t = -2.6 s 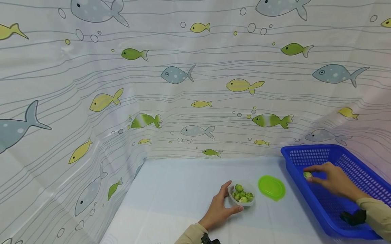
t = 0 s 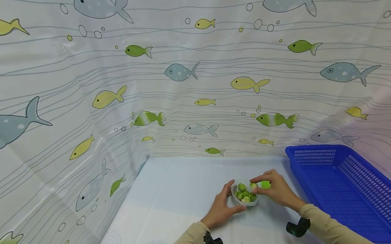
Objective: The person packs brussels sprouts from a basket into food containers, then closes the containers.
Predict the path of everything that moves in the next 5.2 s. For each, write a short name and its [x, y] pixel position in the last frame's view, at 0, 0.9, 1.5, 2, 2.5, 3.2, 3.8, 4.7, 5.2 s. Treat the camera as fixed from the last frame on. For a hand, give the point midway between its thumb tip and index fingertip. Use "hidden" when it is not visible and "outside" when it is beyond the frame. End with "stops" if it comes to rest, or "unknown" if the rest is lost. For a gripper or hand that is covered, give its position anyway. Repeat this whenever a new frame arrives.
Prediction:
green plastic container lid: [266, 184] [266, 184] [266, 184] [266, 184] [266, 184] [266, 184] [266, 184] [274, 184] [276, 186]
right hand: [249, 187] [244, 190] [244, 189] [243, 190] [243, 190] [244, 191] [246, 184] [269, 181] [270, 186]

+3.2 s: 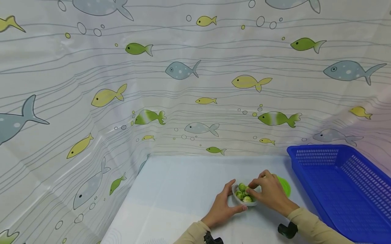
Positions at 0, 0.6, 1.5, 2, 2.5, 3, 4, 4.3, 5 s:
green plastic container lid: [283, 186] [283, 186] [275, 185] [277, 187] [276, 189] [270, 187] [262, 179] [255, 185] [248, 191]
right hand: [245, 191] [247, 184] [270, 181] [271, 186] [270, 188] [264, 185] [255, 177] [249, 181] [242, 189]

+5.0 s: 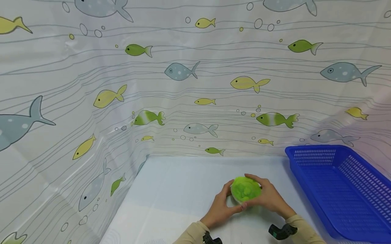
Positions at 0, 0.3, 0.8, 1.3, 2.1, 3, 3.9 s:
right hand: [241, 189] [241, 189] [249, 184] [248, 188] stops

